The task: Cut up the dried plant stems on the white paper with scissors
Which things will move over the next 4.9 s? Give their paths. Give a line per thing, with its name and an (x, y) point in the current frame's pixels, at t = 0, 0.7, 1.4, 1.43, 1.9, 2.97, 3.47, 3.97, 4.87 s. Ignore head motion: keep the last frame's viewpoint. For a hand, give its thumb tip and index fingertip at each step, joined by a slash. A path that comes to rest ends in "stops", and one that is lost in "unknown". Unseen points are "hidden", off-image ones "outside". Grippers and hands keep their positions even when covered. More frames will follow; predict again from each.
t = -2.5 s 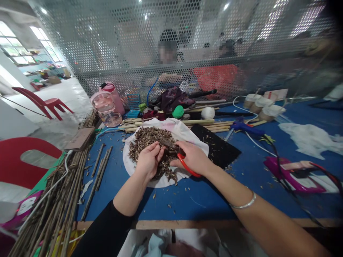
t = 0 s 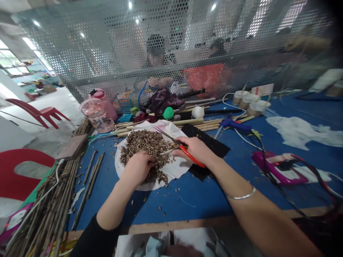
scissors with red and yellow handles: (181, 146) (171, 150) (166, 153) (166, 154) (169, 153) (168, 152) (167, 153) (165, 156) (166, 157)
left hand: (154, 163)/(156, 164) (151, 145)/(150, 141) (154, 150)/(142, 135) (154, 150)/(142, 135) (151, 150)/(145, 139) (147, 145)/(144, 144) (148, 146)/(146, 145) (144, 143)/(144, 147) (147, 144)/(147, 146)
right hand: (173, 153)/(174, 141) (164, 159)/(167, 147) (160, 166)/(162, 149) (160, 166)/(161, 150) (162, 163)/(165, 150) (163, 166)/(164, 148) (162, 168)/(162, 149) (157, 168)/(161, 155) (158, 163)/(163, 161)

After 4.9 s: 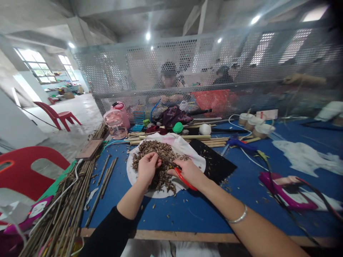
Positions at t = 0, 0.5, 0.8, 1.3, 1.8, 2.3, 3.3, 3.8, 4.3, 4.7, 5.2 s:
scissors with red and yellow handles: (176, 167) (178, 168) (175, 168) (173, 165) (174, 166) (172, 165) (175, 160) (180, 155) stops
left hand: (160, 153)/(159, 155) (159, 155)/(159, 156) (159, 155)/(159, 158) (163, 159)/(165, 158) (161, 159)/(163, 162) (163, 159)/(164, 160) (151, 149)/(160, 152) (160, 156)/(159, 151) (159, 151)/(160, 161) (172, 161)/(173, 173) (175, 163)/(175, 174)
right hand: (169, 172)/(173, 171) (170, 172)/(173, 170) (169, 172)/(174, 169) (166, 176)/(170, 160) (167, 174)/(172, 169) (166, 173)/(169, 162) (169, 171)/(174, 154) (173, 164)/(178, 150) (172, 163)/(175, 153) (174, 164)/(174, 152) (173, 166)/(173, 154)

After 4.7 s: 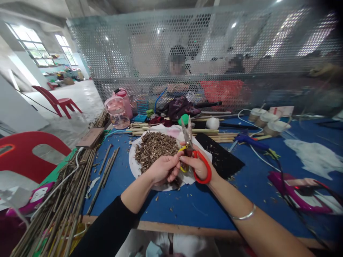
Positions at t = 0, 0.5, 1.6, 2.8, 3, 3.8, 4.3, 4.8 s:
scissors with red and yellow handles: (190, 150) (188, 152) (181, 156) (185, 159) (195, 149) (200, 146) (199, 147) (204, 145)
left hand: (179, 155)/(179, 168) (182, 157)/(181, 168) (171, 149)/(170, 149) (166, 153)/(166, 154) (164, 149)/(166, 148) (173, 141)/(171, 146) (177, 142)/(176, 145) (178, 142)/(179, 140)
right hand: (181, 158)/(181, 145) (179, 160)/(180, 148) (171, 169)/(175, 149) (178, 167)/(178, 156) (187, 155)/(187, 145) (191, 148)/(192, 142) (191, 149)/(191, 142) (196, 144)/(196, 138)

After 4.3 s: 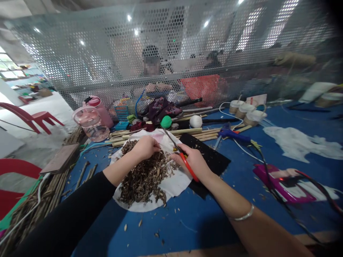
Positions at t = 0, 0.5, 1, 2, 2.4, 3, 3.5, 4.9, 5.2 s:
scissors with red and yellow handles: (180, 152) (185, 150) (175, 156) (177, 154) (177, 155) (178, 153) (181, 151) (183, 149) (190, 144)
left hand: (158, 149)/(158, 152) (160, 149)/(161, 146) (153, 150)/(150, 151) (160, 169)/(164, 170) (151, 162)/(151, 155) (156, 156)/(158, 155) (163, 140)/(166, 138) (163, 158)/(168, 152) (167, 151)/(169, 149)
right hand: (171, 156)/(172, 147) (176, 150)/(177, 142) (167, 161)/(169, 151) (169, 159)/(171, 150) (168, 160)/(170, 150) (170, 158)/(172, 150) (172, 155)/(175, 146) (175, 151)/(178, 144) (181, 145)/(184, 139)

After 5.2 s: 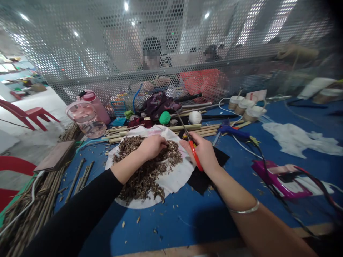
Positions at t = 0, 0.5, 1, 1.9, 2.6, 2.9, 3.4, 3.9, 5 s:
scissors with red and yellow handles: (190, 141) (189, 141) (188, 142) (167, 159) (164, 161) (165, 162) (165, 163) (180, 150) (166, 159)
left hand: (166, 148)/(168, 146) (165, 140)/(167, 136) unknown
right hand: (180, 142)/(183, 135) (181, 142)/(183, 135) (179, 143)/(181, 137) (160, 174)/(161, 153) (157, 184)/(158, 156) (158, 183)/(158, 156) (159, 177)/(158, 158) (172, 160)/(173, 144) (158, 174)/(160, 153)

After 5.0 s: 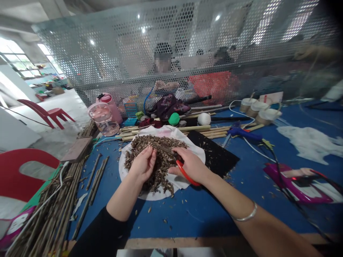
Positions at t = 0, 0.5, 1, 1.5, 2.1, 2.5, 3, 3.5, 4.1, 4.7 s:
scissors with red and yellow handles: (176, 156) (174, 158) (172, 160) (174, 160) (173, 159) (174, 160) (188, 154) (187, 153) (190, 154) (182, 164)
left hand: (154, 147)/(151, 148) (162, 153)/(161, 154) (160, 156)/(160, 156) (160, 156)/(159, 160) (141, 146)/(155, 152) (137, 146)/(158, 150) (156, 150)/(157, 145) (156, 151)/(157, 143) (160, 154)/(160, 153) (156, 150)/(157, 158)
right hand: (168, 170)/(170, 151) (166, 174)/(169, 152) (167, 172)/(169, 156) (170, 169)/(170, 159) (167, 172)/(170, 155) (169, 169)/(171, 157) (178, 162)/(180, 149) (179, 160)/(180, 148) (186, 151)/(187, 161) (179, 155)/(178, 170)

